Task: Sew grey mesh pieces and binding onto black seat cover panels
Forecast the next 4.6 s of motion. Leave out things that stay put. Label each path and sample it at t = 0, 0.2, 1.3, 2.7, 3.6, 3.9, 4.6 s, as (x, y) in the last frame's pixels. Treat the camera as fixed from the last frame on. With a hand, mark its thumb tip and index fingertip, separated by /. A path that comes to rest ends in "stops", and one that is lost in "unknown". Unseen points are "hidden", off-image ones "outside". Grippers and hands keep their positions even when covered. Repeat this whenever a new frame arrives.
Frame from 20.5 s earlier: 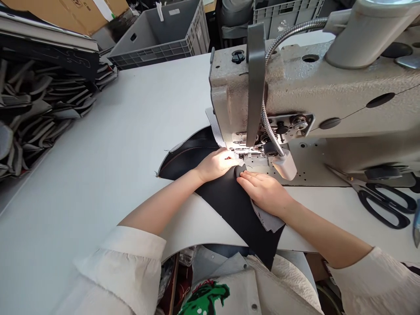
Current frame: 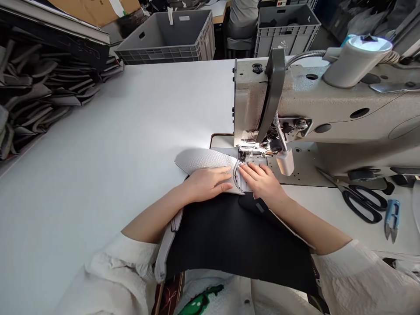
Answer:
black seat cover panel with grey mesh piece: (226, 223) (228, 220) (236, 218) (242, 203) (244, 209) (245, 208) (241, 197)
white striped binding strip: (242, 180) (242, 179) (417, 203) outside outside (418, 217) (410, 211)
left hand: (230, 183)/(232, 177) (226, 176)/(230, 173) (230, 177)/(232, 169) (235, 165)/(239, 160) (238, 186)/(242, 175) (238, 185)/(243, 174) (231, 179)/(242, 171)
right hand: (249, 191)/(239, 169) (247, 193)/(238, 169) (252, 183)/(237, 172) (252, 171)/(242, 163) (259, 177)/(246, 171) (255, 176)/(244, 169) (250, 162)/(256, 172)

